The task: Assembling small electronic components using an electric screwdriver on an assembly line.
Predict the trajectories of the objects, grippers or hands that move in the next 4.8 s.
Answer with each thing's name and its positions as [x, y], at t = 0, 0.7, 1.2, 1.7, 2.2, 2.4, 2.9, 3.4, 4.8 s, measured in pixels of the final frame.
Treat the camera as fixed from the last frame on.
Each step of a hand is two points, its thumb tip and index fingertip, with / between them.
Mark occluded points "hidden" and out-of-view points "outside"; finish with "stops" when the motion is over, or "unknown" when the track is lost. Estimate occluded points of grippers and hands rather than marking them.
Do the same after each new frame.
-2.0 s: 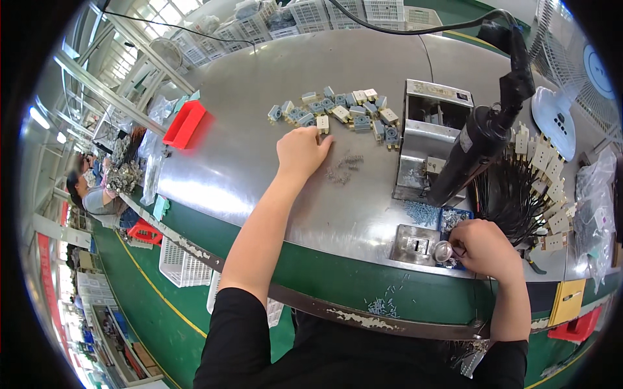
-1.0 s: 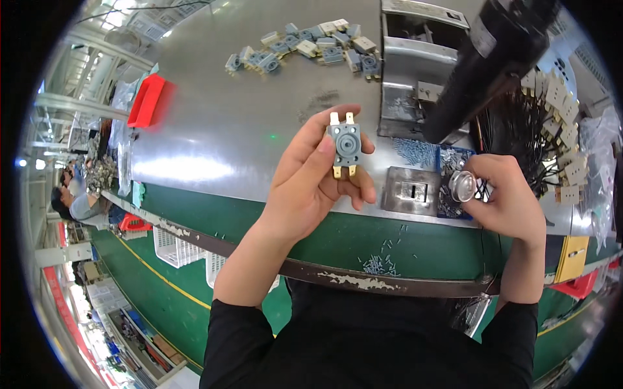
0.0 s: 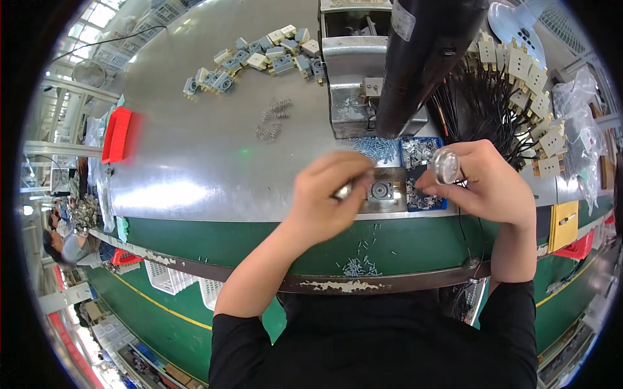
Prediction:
round metal disc with black wire: [445, 166] [436, 205] [460, 163] [409, 169] [365, 181] [378, 190] stops
left hand: [373, 179]/[370, 170] [339, 161]/[338, 159] [360, 181]/[369, 163] [380, 201]/[378, 183] [368, 194]/[366, 161] [380, 203]/[380, 175] stops
right hand: [437, 187]/[427, 181] [458, 212]/[445, 207] [471, 178]/[456, 175] [432, 182]/[422, 173] [405, 186]/[391, 176] [421, 189]/[401, 178] [420, 193]/[405, 186] [413, 184]/[407, 177] [399, 184]/[397, 169]

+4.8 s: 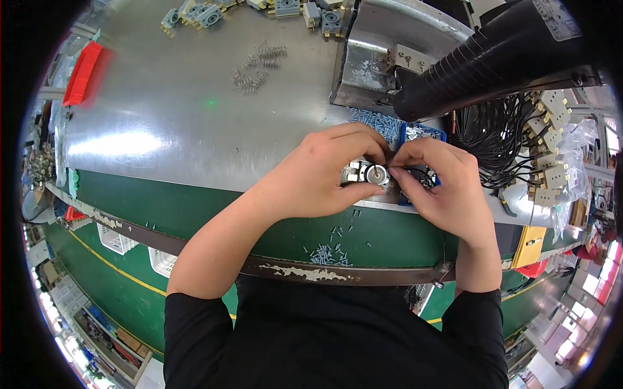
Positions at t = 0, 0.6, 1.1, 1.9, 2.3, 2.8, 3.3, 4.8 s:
black electric screwdriver: [496, 60] [496, 60] [551, 60] [543, 53] [542, 159] [531, 168] [518, 197] [543, 50]
left hand: [372, 192]/[378, 164] [374, 191]/[387, 168] [373, 194]/[389, 172] [377, 196]/[390, 173] [376, 190]/[389, 167] [381, 191]/[390, 168] [381, 188]/[389, 169] [376, 193]/[388, 173]
right hand: [396, 174]/[400, 158] [557, 166]/[546, 41] unknown

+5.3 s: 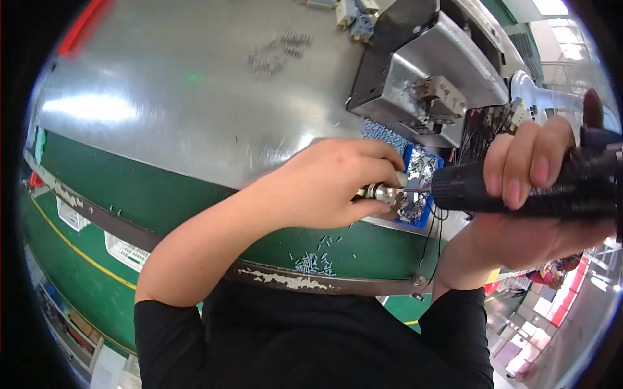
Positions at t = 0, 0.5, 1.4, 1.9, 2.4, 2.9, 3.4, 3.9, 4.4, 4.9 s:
grey and cream switch block with brass terminals: [372, 192] [376, 194] [383, 194] [381, 201] [368, 215] [359, 211] [390, 244] [516, 235] stops
round metal disc with black wire: [386, 194] [387, 196] [389, 196] [392, 202] [381, 217] [383, 213] [405, 244] hidden hidden hidden
black electric screwdriver: [535, 185] [505, 200] [481, 226] [541, 159] [534, 162] [533, 112] stops
left hand: [378, 206]/[390, 185] [380, 207]/[388, 187] [373, 204]/[388, 183] [382, 211]/[397, 192] [374, 227]/[385, 214] [377, 229]/[383, 209] [382, 255]/[383, 221] [366, 265]/[362, 232] [363, 267]/[376, 244] [364, 222]/[369, 209]
right hand: [611, 239]/[559, 65] [571, 294]/[547, 93] [515, 335]/[533, 162] [592, 234]/[558, 82] [566, 263]/[551, 118] [385, 230]/[399, 198] [398, 247]/[425, 225] [482, 232]/[502, 229] [485, 270]/[469, 230] [395, 213]/[405, 194]

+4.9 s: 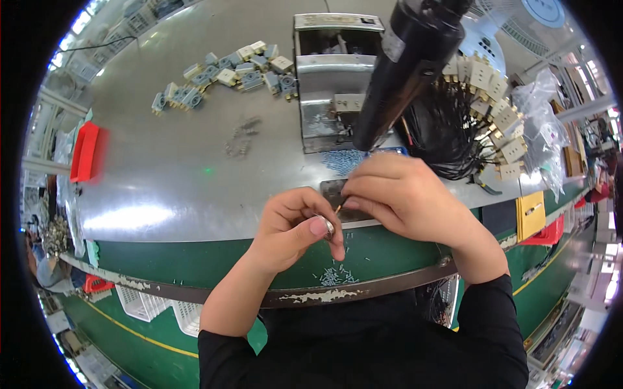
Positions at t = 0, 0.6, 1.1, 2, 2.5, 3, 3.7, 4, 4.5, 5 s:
round metal disc with black wire: [327, 226] [310, 198] [337, 205] [336, 226] [344, 207] [341, 212] [336, 198] [338, 199] [338, 191] [356, 200]
left hand: [320, 223]/[326, 213] [316, 197]/[316, 195] [333, 204]/[351, 196] [349, 255]/[334, 220] [322, 211]/[333, 199] [351, 219]/[356, 202] [342, 200]/[344, 183] [334, 199]/[350, 211] [344, 193]/[345, 202] [198, 104]/[189, 91]
right hand: [353, 208]/[352, 191] [349, 198]/[342, 189] [364, 202]/[360, 196] [353, 223]/[362, 216] [366, 215]/[354, 196] [373, 209]/[359, 195] [367, 203]/[343, 179] [363, 197]/[344, 179] [361, 205]/[346, 180] [397, 196]/[393, 184]

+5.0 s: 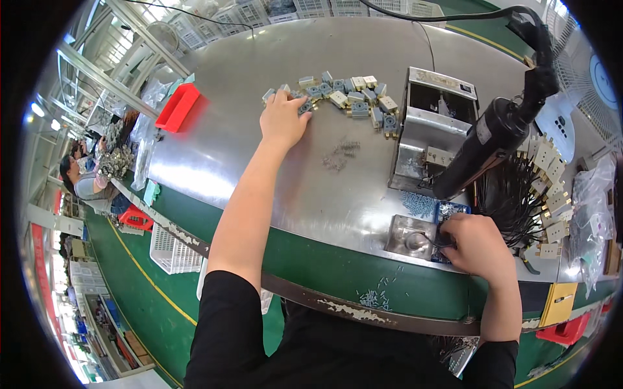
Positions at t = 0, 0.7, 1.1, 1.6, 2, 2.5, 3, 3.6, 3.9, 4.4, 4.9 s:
round metal disc with black wire: [417, 241] [442, 225] [444, 230] [468, 235] [476, 235] [479, 238] [455, 233] [451, 229] [444, 216] [425, 216] [413, 229]
grey and cream switch block with brass terminals: hidden [352, 174] [388, 199] [386, 203] [411, 237] [417, 238] [414, 236] stops
small coil spring: hidden hidden hidden hidden hidden hidden [339, 168] [394, 202] hidden hidden hidden
left hand: [308, 113]/[303, 99] [341, 173]/[355, 148] [380, 198]/[393, 164] [394, 217]/[390, 186] [412, 251]/[419, 228] [412, 247]/[417, 239] [334, 177]/[334, 165] [387, 205]/[391, 193] [406, 229]/[413, 222] [400, 251]/[403, 233] [414, 242]/[421, 214]
right hand: [451, 249]/[451, 237] [453, 230]/[455, 222] [457, 236]/[451, 225] [475, 243]/[456, 234] [473, 241]/[459, 235] [470, 244]/[460, 242] [468, 247]/[462, 241] [471, 246]/[467, 241] [467, 236]/[459, 228] [449, 234]/[444, 221] [443, 239]/[437, 227]

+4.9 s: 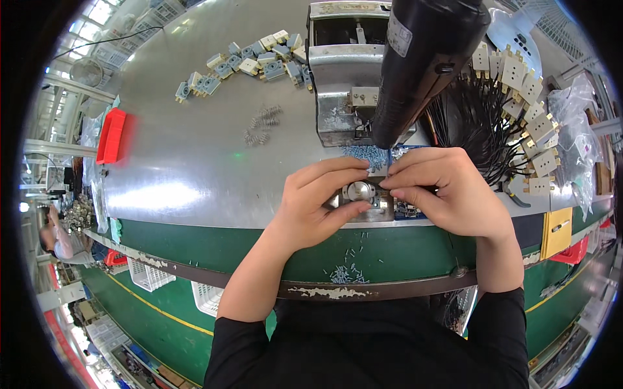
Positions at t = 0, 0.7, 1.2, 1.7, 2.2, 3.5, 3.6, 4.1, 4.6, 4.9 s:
black electric screwdriver: [419, 66] [419, 66] [419, 66] [419, 66] [419, 66] [419, 66] [449, 69] [462, 43] [448, 34] [427, 38]
round metal disc with black wire: [359, 193] [371, 201] [373, 198] [370, 198] [373, 199] [372, 198] [369, 201] stops
left hand: [366, 206]/[365, 172] [373, 211]/[372, 188] [368, 214]/[373, 190] [372, 212]/[377, 187] [373, 213]/[374, 189] [371, 212]/[377, 192] stops
right hand: [400, 196]/[388, 184] [406, 203]/[394, 195] [397, 190]/[395, 185] [411, 185]/[398, 175] [402, 195]/[392, 191] [539, 103]/[490, 34] [463, 116]/[395, 23] unknown

